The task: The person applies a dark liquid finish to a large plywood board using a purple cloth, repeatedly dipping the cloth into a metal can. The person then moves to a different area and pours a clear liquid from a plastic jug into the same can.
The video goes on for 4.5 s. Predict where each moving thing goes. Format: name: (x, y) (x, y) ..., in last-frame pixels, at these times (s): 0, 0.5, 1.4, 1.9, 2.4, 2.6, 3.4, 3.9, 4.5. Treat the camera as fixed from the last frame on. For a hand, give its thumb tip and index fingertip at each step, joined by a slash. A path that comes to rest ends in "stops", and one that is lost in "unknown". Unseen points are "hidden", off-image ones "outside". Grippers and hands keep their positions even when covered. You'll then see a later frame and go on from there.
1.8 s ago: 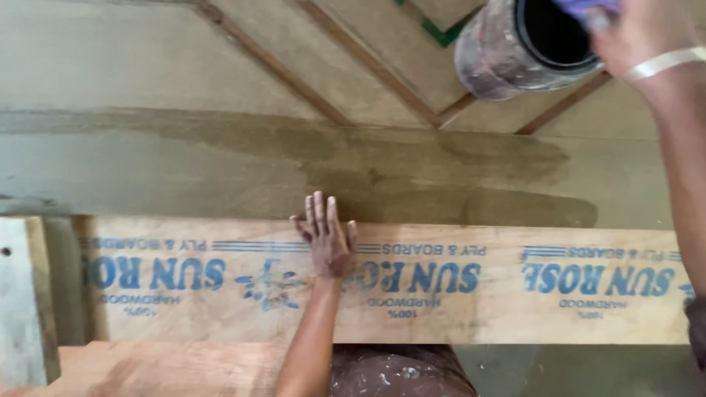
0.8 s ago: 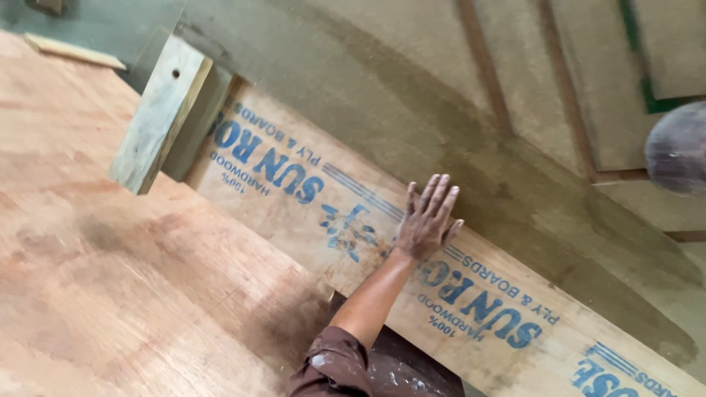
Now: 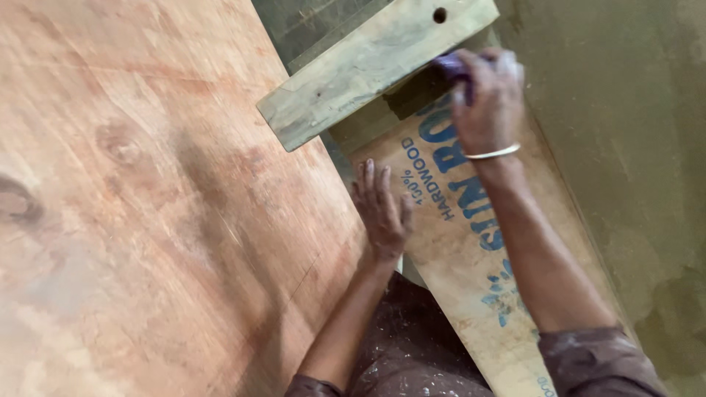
purple cloth: (452, 69) (397, 96) (401, 96) (376, 108) (301, 139) (398, 44) outside outside outside
left hand: (404, 188)/(384, 163) (339, 179)/(297, 168) (315, 78)/(298, 53) (274, 65)/(288, 52) (228, 66)/(241, 55) (239, 81)/(255, 72) (225, 77)/(251, 67) (257, 70)/(268, 59) (391, 132)/(387, 104)
right hand: (457, 87)/(450, 60) (416, 111)/(396, 89) (419, 107)/(407, 93) (371, 116)/(396, 95) (299, 151)/(308, 127) (396, 56)/(396, 32) (399, 36)/outside (475, 1)/outside (530, 39)/(505, 6)

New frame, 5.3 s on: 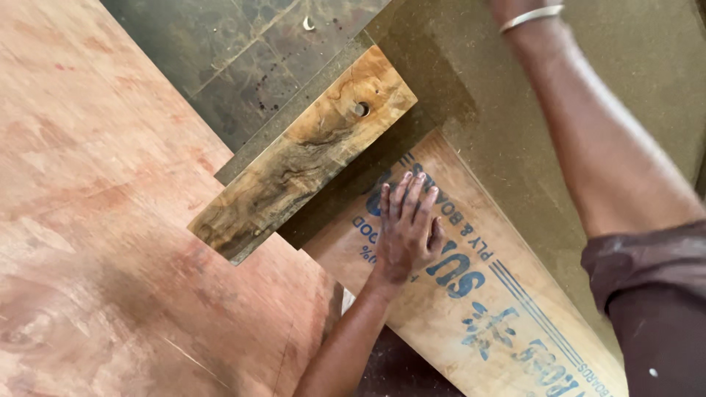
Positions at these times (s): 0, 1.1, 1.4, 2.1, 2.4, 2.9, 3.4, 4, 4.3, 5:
purple cloth: hidden (512, 219) (653, 339) outside outside outside outside outside outside outside
paint-stained metal can: outside outside outside outside outside (705, 384) outside outside outside outside
left hand: (438, 219)/(434, 188) (416, 306)/(421, 284) (540, 331)/(553, 315) outside outside outside outside outside outside outside
right hand: (499, 11)/(509, 4) (520, 232)/(512, 205) (677, 346)/(664, 320) outside outside outside outside outside outside outside

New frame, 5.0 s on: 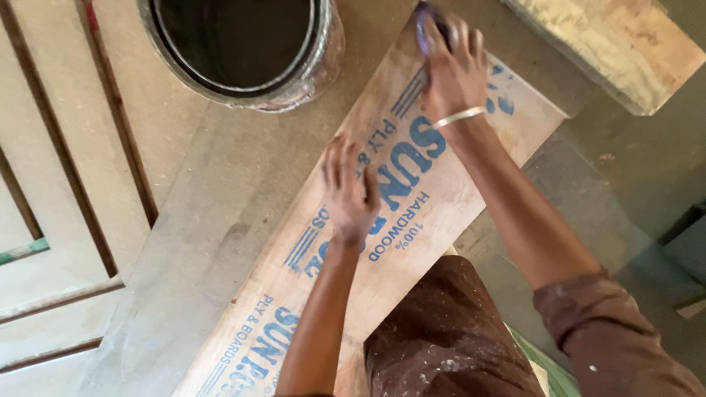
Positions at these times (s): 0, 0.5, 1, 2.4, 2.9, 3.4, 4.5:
purple cloth: (428, 26) (520, 100) (583, 142) (311, 189) (355, 140) (261, 267) hidden
left hand: (366, 163)/(348, 137) (403, 163)/(383, 131) (401, 160)/(381, 128) (249, 300)/(223, 291) (233, 319)/(214, 308) (194, 339)/(185, 318) (206, 322)/(199, 304)
right hand: (440, 66)/(430, 14) (517, 123)/(515, 89) (575, 158)/(583, 130) (319, 207)/(313, 206) (360, 158)/(348, 148) (276, 272)/(273, 271) unknown

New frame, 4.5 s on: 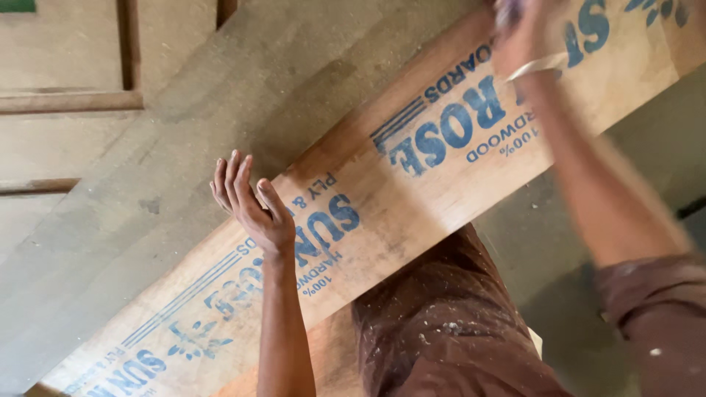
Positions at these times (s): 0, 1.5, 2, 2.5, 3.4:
purple cloth: hidden outside outside outside (280, 191)
left hand: (260, 178)/(250, 157) (456, 110)/(435, 81) (471, 106)/(438, 77) (468, 109)/(438, 79) (240, 287)/(220, 286)

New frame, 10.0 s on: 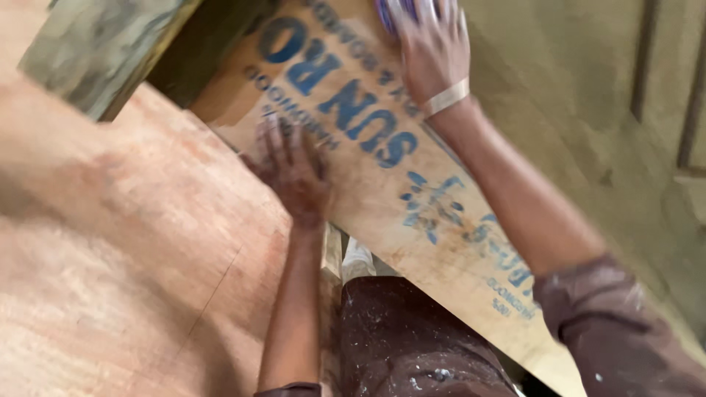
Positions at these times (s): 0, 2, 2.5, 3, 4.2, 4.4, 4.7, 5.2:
purple cloth: (395, 13) hidden (619, 368) (583, 311) outside (581, 391) (593, 383) (613, 371)
left hand: (317, 140)/(296, 121) (619, 334)/(636, 317) (577, 330)/(597, 314) (570, 319)/(590, 302) (587, 358)/(608, 344) (590, 354)/(608, 340) (586, 333)/(600, 322) (580, 319)/(593, 305)

